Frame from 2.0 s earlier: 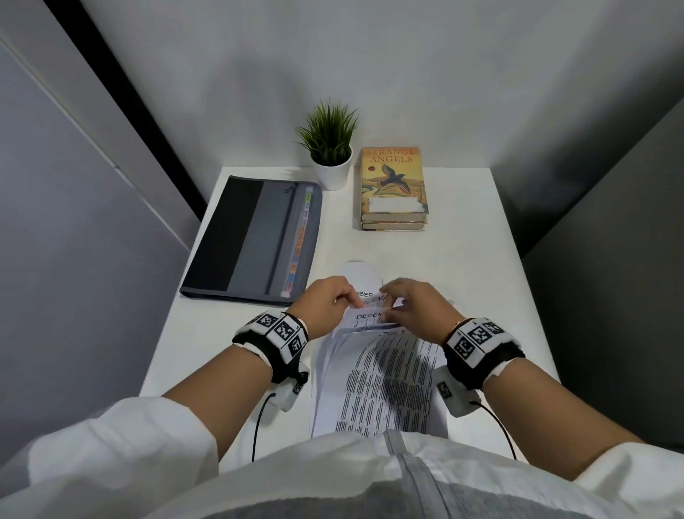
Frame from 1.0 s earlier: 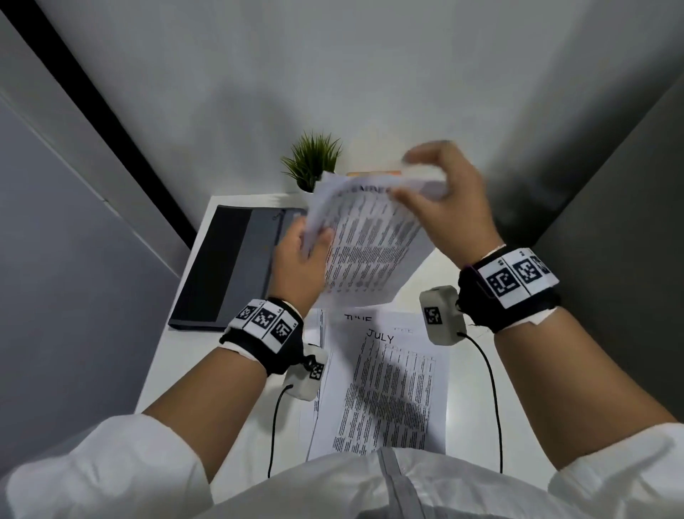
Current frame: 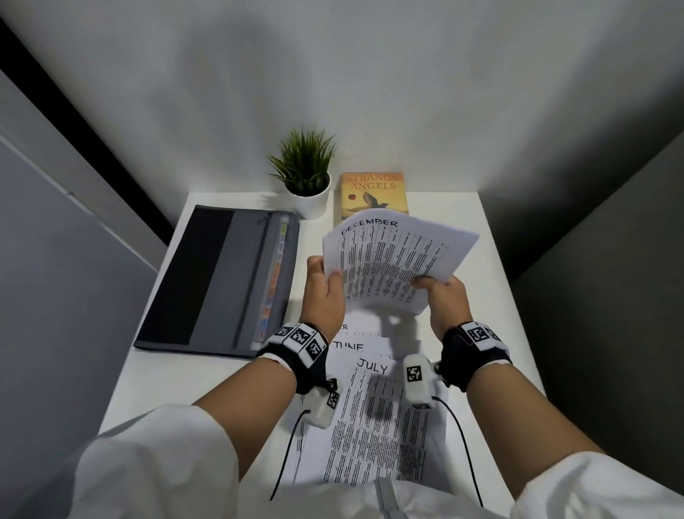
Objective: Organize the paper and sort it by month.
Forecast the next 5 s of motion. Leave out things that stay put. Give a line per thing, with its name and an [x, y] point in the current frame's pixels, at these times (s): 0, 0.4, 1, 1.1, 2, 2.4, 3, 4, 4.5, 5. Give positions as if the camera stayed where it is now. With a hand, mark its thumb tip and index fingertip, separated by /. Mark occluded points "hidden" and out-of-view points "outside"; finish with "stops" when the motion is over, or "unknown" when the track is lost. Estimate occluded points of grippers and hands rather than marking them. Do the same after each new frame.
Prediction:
printed sheets headed December: [390, 262] [379, 232] [479, 265] [471, 270] [463, 276] stops
stack of printed month sheets: [374, 417] [374, 417] [374, 417] [374, 417] [363, 427] [364, 428] [363, 425] stops
left hand: [335, 268]/[336, 262] [317, 247]/[320, 254] [347, 369]/[359, 347] [344, 368]/[356, 343] [354, 375]/[342, 385] [339, 377]/[342, 377] [334, 365]/[341, 345] [340, 367]/[345, 346] [342, 358]/[340, 367] [338, 367]/[330, 376]
right hand: [413, 284]/[414, 268] [395, 317]/[396, 316] [476, 323]/[477, 325] [470, 324]/[473, 324] [366, 378]/[382, 398] [372, 379]/[367, 376] [379, 376]/[372, 380] [379, 375]/[381, 392] [378, 377]/[378, 388] [374, 382]/[367, 363]

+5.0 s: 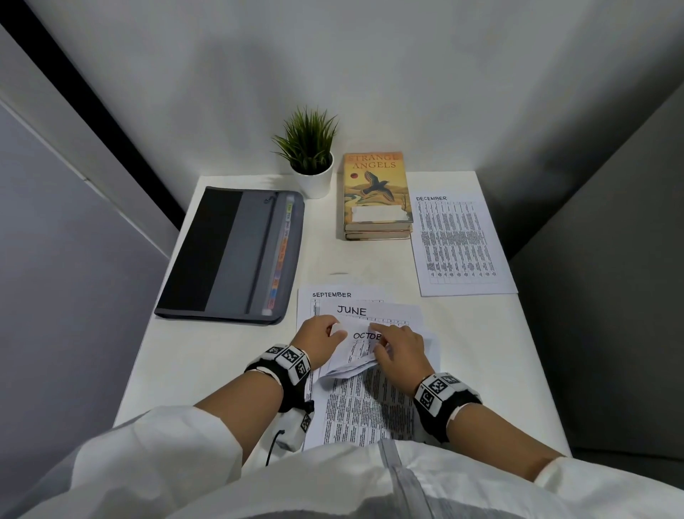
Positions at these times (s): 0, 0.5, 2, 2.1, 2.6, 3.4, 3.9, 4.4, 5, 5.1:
left hand: [343, 328]/[336, 336] [343, 332]/[338, 344] [343, 332]/[325, 337] [346, 334]/[326, 337] [342, 333]/[327, 338] [333, 315]/[326, 316] [332, 331]/[321, 340] [342, 338]/[337, 336] [340, 338]/[332, 342] [342, 336]/[331, 342]
right hand: [375, 340]/[369, 325] [380, 333]/[379, 343] [379, 336]/[370, 330] [378, 339]/[370, 336] [370, 343]/[368, 342] [377, 356]/[367, 346] [371, 341]/[363, 339] [371, 352]/[370, 346] [373, 366]/[377, 359] [374, 366]/[379, 358]

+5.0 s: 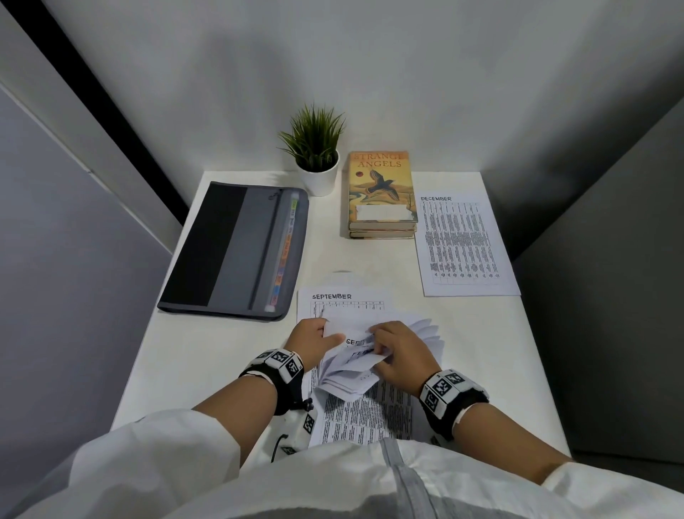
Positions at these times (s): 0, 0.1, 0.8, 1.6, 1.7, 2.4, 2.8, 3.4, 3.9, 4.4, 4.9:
left hand: [343, 336]/[335, 339] [345, 334]/[333, 340] [345, 337]/[338, 337] [332, 326]/[323, 318] [332, 328]/[322, 334] [335, 329]/[320, 337] [341, 323]/[323, 336] [344, 326]/[327, 338] [348, 335]/[341, 336] [338, 325]/[325, 335] [340, 318]/[325, 334]

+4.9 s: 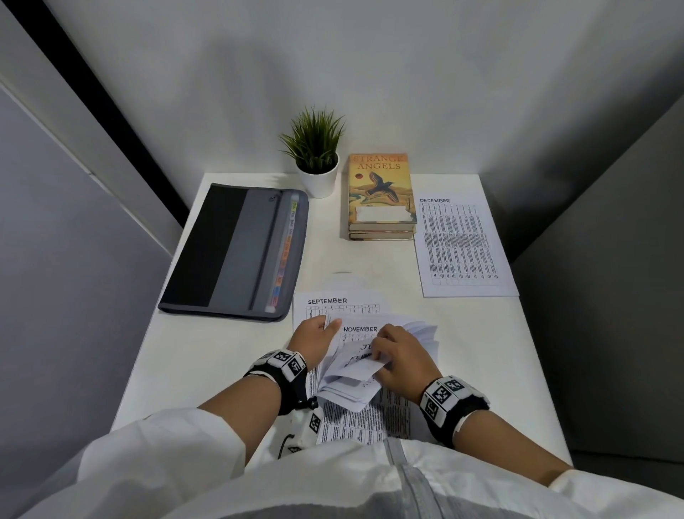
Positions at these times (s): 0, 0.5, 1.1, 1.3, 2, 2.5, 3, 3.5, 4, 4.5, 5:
left hand: [340, 319]/[326, 334] [352, 333]/[332, 298] [343, 315]/[345, 311] [357, 327]/[353, 321] [332, 302]/[332, 314] [338, 332]/[335, 334] [337, 330]/[330, 339] [340, 329]/[338, 334] stops
right hand: [377, 369]/[376, 361] [374, 369]/[375, 360] [370, 353]/[370, 356] [364, 355]/[359, 349] [369, 332]/[376, 335] [368, 346]/[371, 341] [371, 349]/[376, 347] stops

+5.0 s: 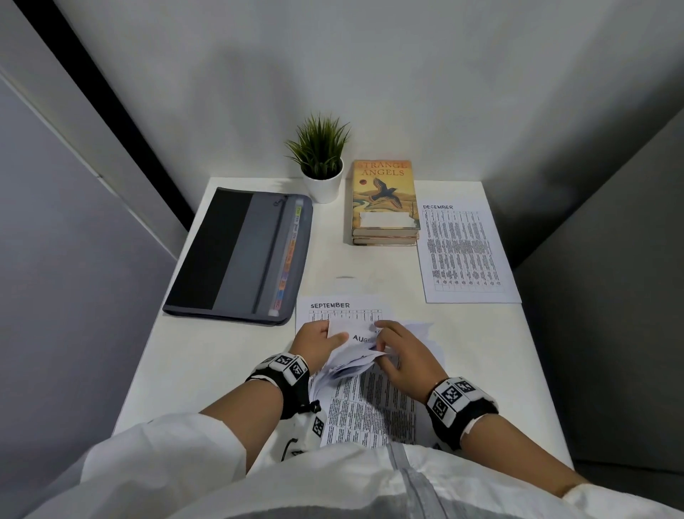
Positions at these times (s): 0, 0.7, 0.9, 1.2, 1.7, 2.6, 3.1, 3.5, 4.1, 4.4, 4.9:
printed sheets headed November: hidden hidden hidden hidden hidden [362, 340] [364, 334] [359, 324] [374, 265] [369, 237] [391, 250]
left hand: [344, 336]/[344, 338] [348, 336]/[347, 334] [339, 328]/[323, 338] [348, 337]/[347, 335] [347, 338]/[344, 338] [344, 334]/[343, 337] [348, 332]/[347, 332] [347, 319]/[342, 328] [353, 239]/[352, 233] [321, 206]/[320, 196] [341, 256]/[333, 239]
right hand: [377, 354]/[381, 353] [378, 359]/[381, 356] [380, 358]/[382, 355] [379, 360]/[381, 357] [378, 361]/[380, 359] [375, 357]/[381, 356] [371, 344]/[373, 343] [371, 338]/[375, 336] [392, 235]/[404, 236] [427, 198]/[486, 152] [420, 254]/[421, 241]

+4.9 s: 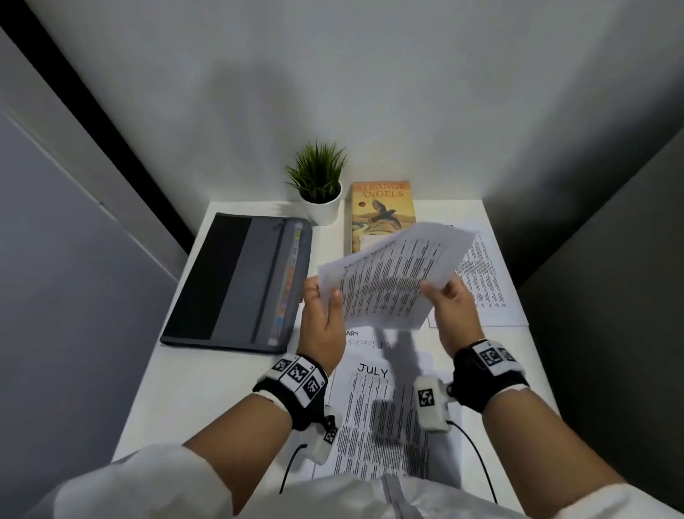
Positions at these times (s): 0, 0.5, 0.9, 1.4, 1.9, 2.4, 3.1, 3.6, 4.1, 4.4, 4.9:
printed sheets headed November: [390, 280] [372, 249] [454, 252] [475, 271] [471, 280] stops
left hand: [339, 288]/[330, 270] [322, 262]/[316, 254] [363, 341]/[362, 316] [330, 368]/[355, 342] [347, 369]/[348, 369] [348, 365]/[347, 354] [347, 368]/[332, 380] [355, 370]/[337, 382] [352, 366]/[350, 363] [352, 374]/[348, 372] [353, 380]/[345, 381]
right hand: [420, 282]/[421, 268] [399, 312]/[409, 310] [467, 315]/[474, 326] [481, 320]/[483, 324] [432, 328]/[429, 328] [381, 371]/[383, 374] [386, 370]/[392, 386] [387, 376]/[392, 395] [392, 371]/[398, 394] [392, 383]/[379, 372] [387, 391]/[378, 378]

